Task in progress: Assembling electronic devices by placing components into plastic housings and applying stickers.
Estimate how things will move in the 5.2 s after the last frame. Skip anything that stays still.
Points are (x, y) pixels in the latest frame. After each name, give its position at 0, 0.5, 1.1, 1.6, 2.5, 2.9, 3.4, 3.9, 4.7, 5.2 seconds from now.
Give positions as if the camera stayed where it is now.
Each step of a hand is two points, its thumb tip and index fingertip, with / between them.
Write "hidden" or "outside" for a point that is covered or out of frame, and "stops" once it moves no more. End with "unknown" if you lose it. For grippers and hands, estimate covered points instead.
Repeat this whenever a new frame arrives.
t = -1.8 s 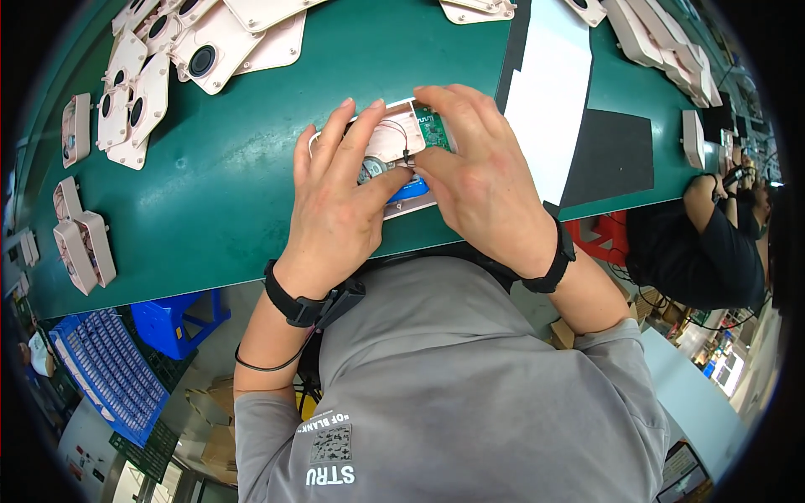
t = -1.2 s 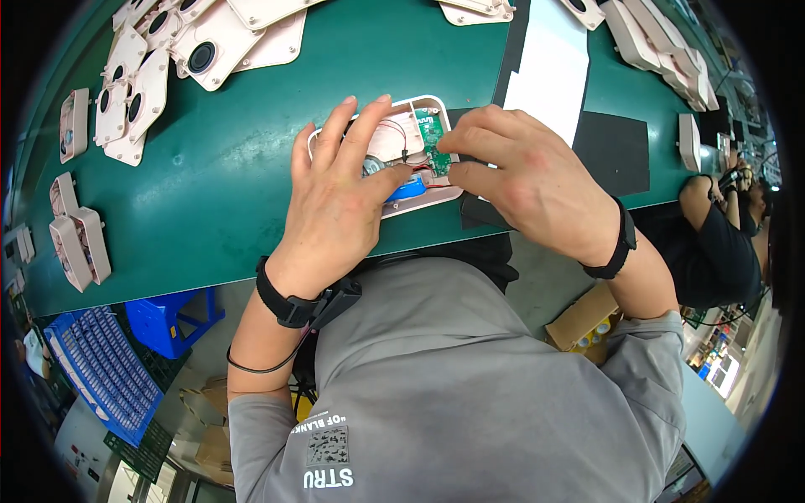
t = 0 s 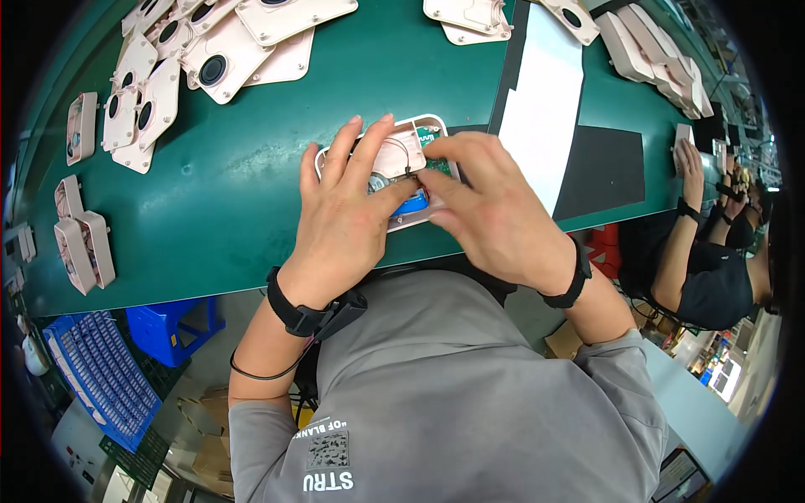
pink speaker housing with electronics: (391, 174) (387, 178) (391, 184) (393, 181) (397, 183) (399, 177) (394, 167) (385, 142) (390, 150) (389, 165)
pink cover plate with speaker: (463, 8) (463, 8) (463, 8) outside (524, 90) (507, 189) (408, 190) (382, 148) (388, 126) (395, 157)
left hand: (384, 202)/(404, 190) (383, 198)/(401, 182) (378, 205)/(403, 177) (380, 201)/(399, 158) (381, 207)/(353, 134) (413, 247)/(368, 159) (376, 267)/(357, 248) (341, 206)/(335, 229) (393, 203)/(377, 160) (413, 262)/(407, 182)
right hand: (437, 219)/(431, 184) (413, 223)/(418, 181) (482, 113)/(474, 75) (520, 16)/outside (529, 110)/(525, 61) (525, 227)/(497, 123) (476, 221)/(464, 195) (447, 175)/(447, 143) (433, 160)/(441, 139) (410, 187)/(432, 184)

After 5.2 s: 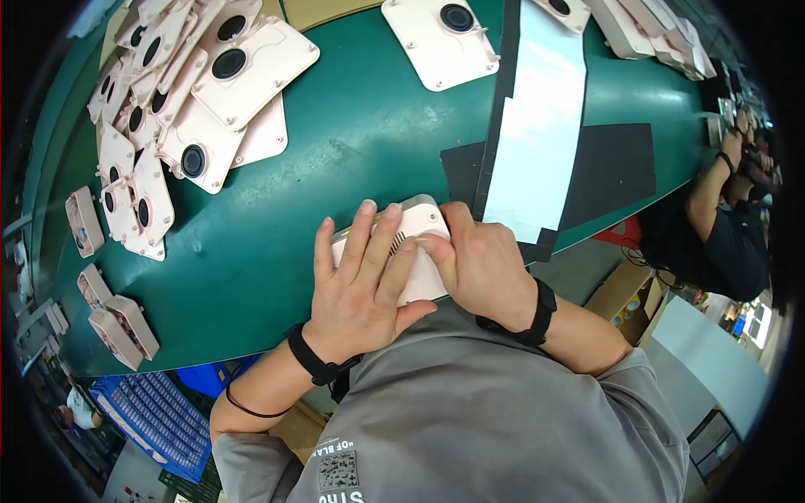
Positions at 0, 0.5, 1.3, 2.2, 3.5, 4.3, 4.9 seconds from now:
pink speaker housing with electronics: (392, 245) (397, 243) (670, 107) (685, 122) stops
pink cover plate with speaker: (395, 255) (413, 260) (676, 108) (692, 122) stops
pink speaker housing with electronics: (114, 338) (114, 338) (114, 338) (185, 275) (273, 253) (255, 268) (380, 212)
pink speaker housing with electronics: (135, 327) (135, 327) (135, 327) (199, 282) (265, 255) stops
pink speaker housing with electronics: (84, 221) (84, 221) (84, 221) (84, 221) (84, 221) (156, 295) (161, 312)
left hand: (432, 302)/(415, 233) (413, 292)/(389, 228) (203, 316)/(167, 318) (184, 299)/(175, 290) (143, 266)/(136, 264) (181, 305)/(174, 305) (380, 323)/(288, 301)
right hand: (419, 236)/(441, 221) (403, 234)/(428, 219) (679, 125)/(662, 122) (285, 288)/(263, 229) (331, 245)/(325, 192) (278, 216)/(265, 165) (418, 191)/(417, 160)

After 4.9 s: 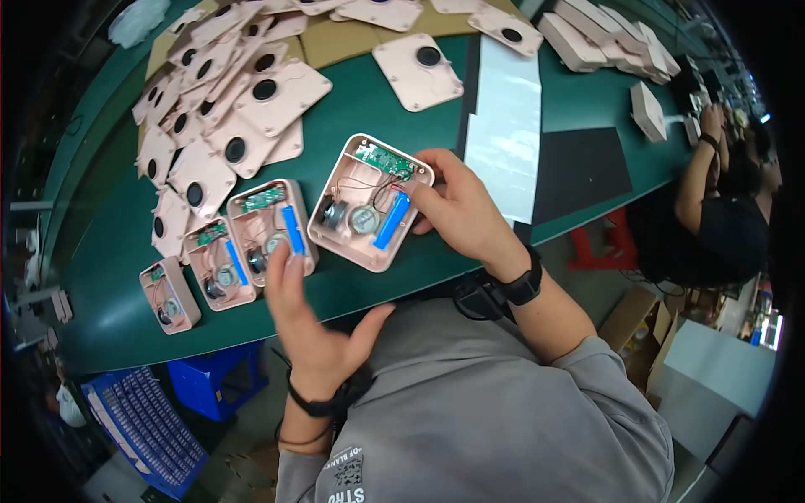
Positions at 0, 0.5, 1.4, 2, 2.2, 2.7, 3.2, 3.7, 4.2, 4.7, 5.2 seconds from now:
pink speaker housing with electronics: (370, 201) (395, 197) (406, 217) (400, 222) (406, 224) (402, 222) (386, 231) stops
small black sticker strip: hidden (521, 230) (524, 231) (428, 178) (434, 187) (463, 231) (408, 249) stops
left hand: (368, 302)/(288, 253) (376, 244)/(343, 169) (390, 256)/(378, 187) (422, 268)/(401, 223) (428, 272)/(404, 224) (407, 243)/(389, 206) (395, 261)/(395, 251) (399, 260)/(400, 254) (405, 258)/(399, 254) (399, 253)/(392, 248) (401, 257)/(396, 253)
right hand: (400, 186)/(402, 167) (521, 225)/(517, 211) (530, 226)/(532, 220) (450, 166)/(446, 169) (448, 180)/(446, 182) (477, 220)/(473, 226) (434, 248)/(423, 241) (416, 242)/(410, 233) (411, 237)/(409, 227) (419, 241)/(414, 234) (420, 244)/(412, 238)

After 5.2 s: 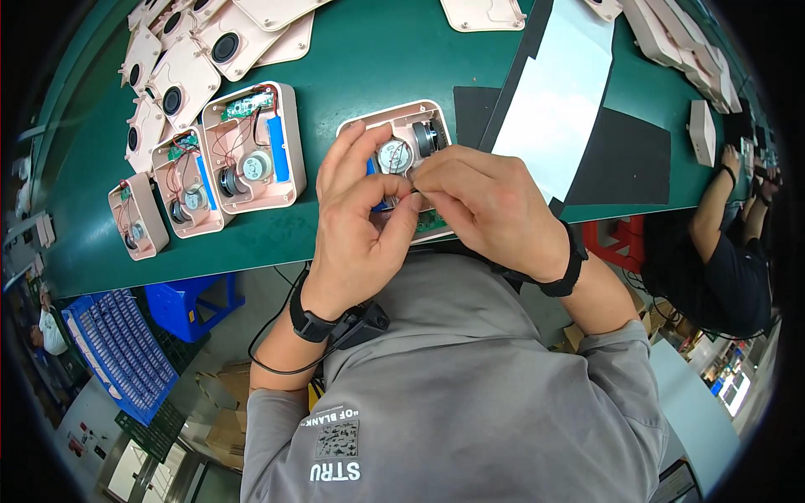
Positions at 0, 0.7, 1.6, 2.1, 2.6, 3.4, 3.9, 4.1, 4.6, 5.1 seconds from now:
pink speaker housing with electronics: (398, 171) (396, 171) (398, 173) (400, 173) (400, 174) (413, 138) (409, 149) (409, 149) (414, 150) (430, 148)
small black sticker strip: (414, 189) (419, 199) (414, 198) (412, 199) (417, 199) (431, 141) (436, 143) (438, 144) stops
left hand: (407, 201)/(402, 195) (406, 204)/(401, 198) (397, 201)/(398, 191) (396, 206)/(398, 196) (399, 203)/(400, 195) (417, 215)/(368, 123) (433, 191)/(381, 84) (437, 191)/(383, 88) (411, 169)/(380, 99) (415, 171)/(408, 115)
right hand: (435, 191)/(426, 182) (433, 205)/(426, 191) (432, 201)/(428, 189) (432, 202)/(428, 191) (435, 199)/(428, 193) (480, 112)/(474, 99) (436, 154)/(433, 128) (436, 165)/(424, 142) (443, 183)/(437, 170) (482, 172)/(478, 155)

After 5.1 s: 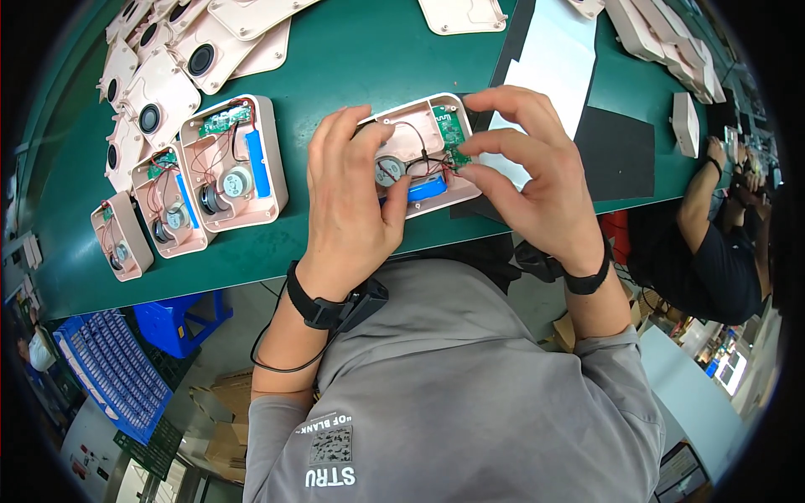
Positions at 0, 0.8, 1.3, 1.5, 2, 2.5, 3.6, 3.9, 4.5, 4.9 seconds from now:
pink cover plate with speaker: (462, 10) (462, 10) outside (492, 5) (545, 106) (550, 143) (426, 186) (427, 190) (432, 191) (420, 193)
pink speaker housing with electronics: (413, 156) (403, 165) (410, 158) (408, 161) (415, 174) (429, 186) (427, 177) (427, 178) (431, 198) (415, 193)
small black sticker strip: (425, 156) hidden hidden hidden (428, 170) (443, 179) hidden hidden hidden hidden
left hand: (397, 179)/(389, 124) (395, 182)/(420, 159) (398, 174)/(426, 153) (394, 176)/(418, 147) (398, 191)/(397, 126) (412, 206)/(412, 132) (355, 189)/(347, 204) (355, 190)/(348, 204) (433, 233)/(430, 162) (437, 259)/(450, 180)
right hand: (466, 179)/(462, 162) (441, 155)/(453, 151) (496, 17)/(512, 24) (549, 14)/(558, 20) (526, 116)/(535, 80) (569, 102)/(571, 75) (488, 148)/(485, 132) (489, 147)/(485, 133) (471, 133)/(475, 120) (461, 158)/(471, 164)

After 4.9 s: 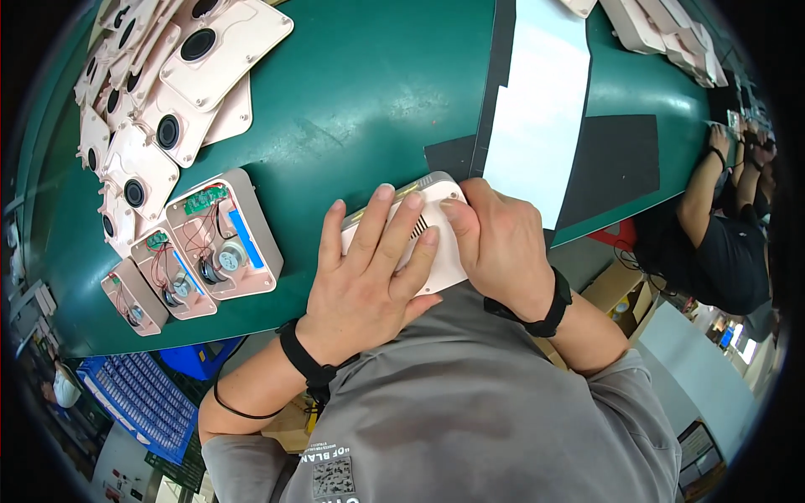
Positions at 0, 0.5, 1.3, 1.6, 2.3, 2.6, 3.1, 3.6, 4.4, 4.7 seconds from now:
pink cover plate with speaker: (409, 241) (407, 229) (696, 119) stops
pink speaker housing with electronics: (406, 231) (404, 219) (688, 119) stops
pink speaker housing with electronics: (224, 235) (224, 235) (238, 230) (307, 213) (358, 207) (364, 197) (359, 199) (365, 205) (340, 236) (335, 249)
black sticker sheet with pale blue backing: (536, 116) (536, 116) (536, 116) (536, 116) (528, 126) (531, 129) (529, 126) (538, 141) stops
small black sticker strip: hidden hidden (537, 233) (537, 233) (543, 227) (548, 232) (550, 233) (420, 150) (444, 245) (404, 258)
left hand: (432, 300)/(436, 230) (428, 291)/(410, 222) (282, 270)/(268, 271) (327, 275)/(321, 271) (357, 250)/(342, 230) (363, 205)/(347, 178) (385, 236)/(370, 231) (398, 227)/(380, 224) (374, 263)/(366, 253) (364, 268)/(361, 261)
right hand: (446, 205)/(459, 203) (444, 231)/(452, 194) (567, 206)/(569, 191) (540, 235)/(543, 225) (550, 234)/(554, 230) (562, 240)/(564, 237) (569, 223)/(567, 228) (443, 144)/(442, 153) (438, 233)/(437, 231) (421, 255)/(415, 251)

